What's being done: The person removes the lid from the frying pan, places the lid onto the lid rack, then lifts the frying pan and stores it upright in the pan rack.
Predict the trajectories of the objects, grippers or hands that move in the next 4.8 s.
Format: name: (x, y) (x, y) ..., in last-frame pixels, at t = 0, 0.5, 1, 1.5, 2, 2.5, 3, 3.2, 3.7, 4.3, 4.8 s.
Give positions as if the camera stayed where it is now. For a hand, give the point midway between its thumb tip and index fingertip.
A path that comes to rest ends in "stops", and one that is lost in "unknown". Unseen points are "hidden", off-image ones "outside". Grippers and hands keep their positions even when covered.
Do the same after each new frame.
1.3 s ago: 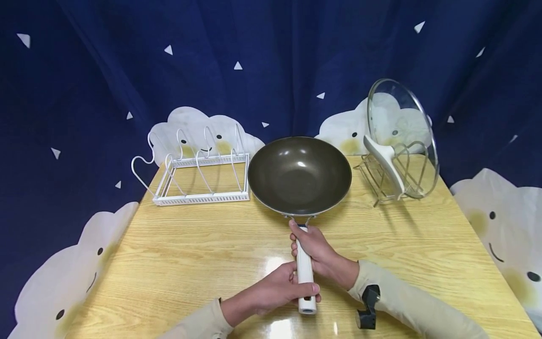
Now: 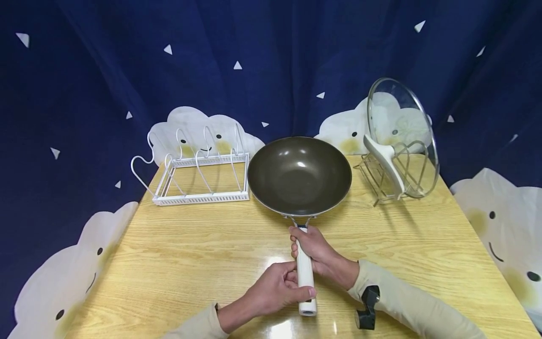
white frying pan with dark interior: (300, 177) (300, 178) (302, 178) (303, 175) (303, 168) (299, 162) (293, 153) (291, 149) (287, 142) (277, 128) (265, 118)
left hand: (316, 285) (314, 286) (316, 288) (314, 279) (311, 276) (307, 275) (302, 270) (301, 268) (297, 263) (287, 253) (279, 246)
right hand: (293, 234) (292, 234) (293, 233) (293, 234) (293, 231) (289, 228) (284, 221) (281, 218) (277, 212) (268, 200) (258, 192)

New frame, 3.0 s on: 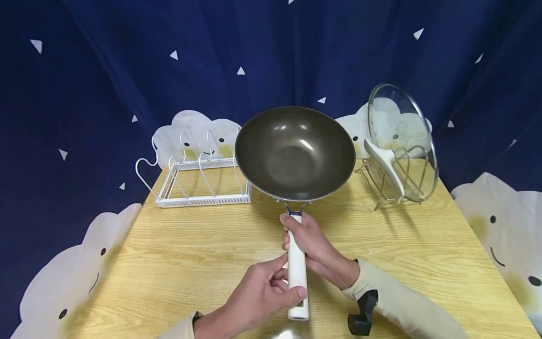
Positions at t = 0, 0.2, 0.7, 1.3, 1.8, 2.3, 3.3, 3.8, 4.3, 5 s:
white frying pan with dark interior: (295, 155) (293, 152) (289, 144) (279, 131) (268, 122) (256, 114) (232, 97) (224, 90) (213, 88) (207, 87)
left hand: (303, 271) (301, 269) (297, 263) (287, 254) (280, 246) (273, 242) (260, 234) (255, 232) (248, 232) (241, 231)
right hand: (285, 222) (283, 220) (278, 213) (270, 202) (260, 194) (252, 189) (233, 179) (228, 176) (220, 175) (213, 174)

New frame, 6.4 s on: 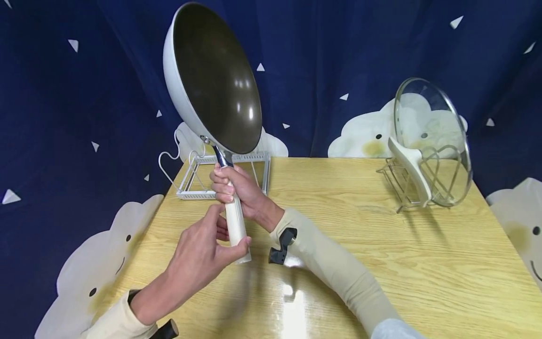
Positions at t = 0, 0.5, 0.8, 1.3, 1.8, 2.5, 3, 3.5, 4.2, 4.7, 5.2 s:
white frying pan with dark interior: (213, 82) (211, 82) (209, 83) (208, 85) (209, 90) (212, 100) (214, 106) (218, 110) (222, 113) (224, 115) (228, 119)
left hand: (242, 226) (242, 224) (240, 224) (238, 225) (239, 226) (239, 230) (239, 234) (242, 238) (247, 233) (250, 233) (252, 235)
right hand: (220, 172) (219, 172) (218, 173) (217, 175) (218, 175) (219, 180) (222, 182) (225, 184) (230, 186) (232, 188) (235, 190)

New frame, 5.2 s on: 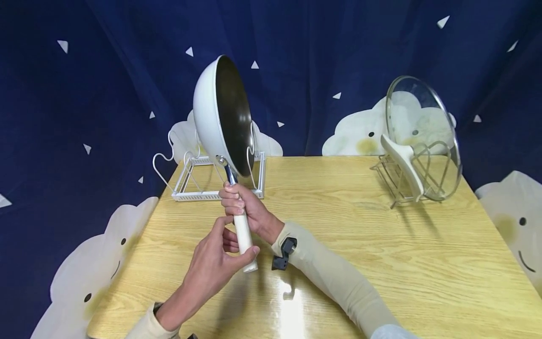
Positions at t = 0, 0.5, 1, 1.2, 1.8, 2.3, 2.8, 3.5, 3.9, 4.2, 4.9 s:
white frying pan with dark interior: (224, 119) (225, 121) (226, 124) (226, 124) (229, 130) (231, 133) (232, 135) (233, 138) stops
left hand: (250, 233) (250, 235) (251, 236) (252, 237) (253, 238) (254, 239) (256, 240) stops
right hand: (232, 189) (233, 191) (233, 193) (234, 194) (236, 196) (237, 197) (237, 198) (239, 200) (239, 202) stops

